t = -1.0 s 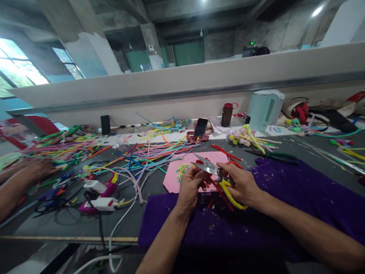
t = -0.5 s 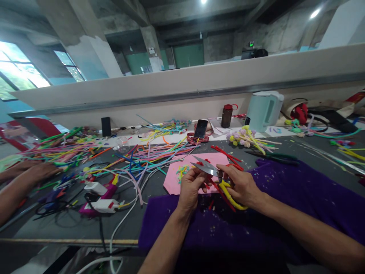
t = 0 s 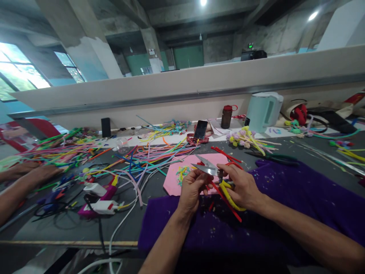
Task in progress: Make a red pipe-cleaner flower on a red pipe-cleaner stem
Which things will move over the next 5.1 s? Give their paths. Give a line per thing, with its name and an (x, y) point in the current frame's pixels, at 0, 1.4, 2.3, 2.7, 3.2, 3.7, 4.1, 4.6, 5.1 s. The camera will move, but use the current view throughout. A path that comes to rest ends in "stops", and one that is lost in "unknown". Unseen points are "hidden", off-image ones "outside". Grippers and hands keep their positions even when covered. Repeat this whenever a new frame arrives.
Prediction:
red pipe-cleaner flower with stem: (213, 184) (212, 184) (211, 183) (211, 182) (210, 183) (209, 183) (207, 186) stops

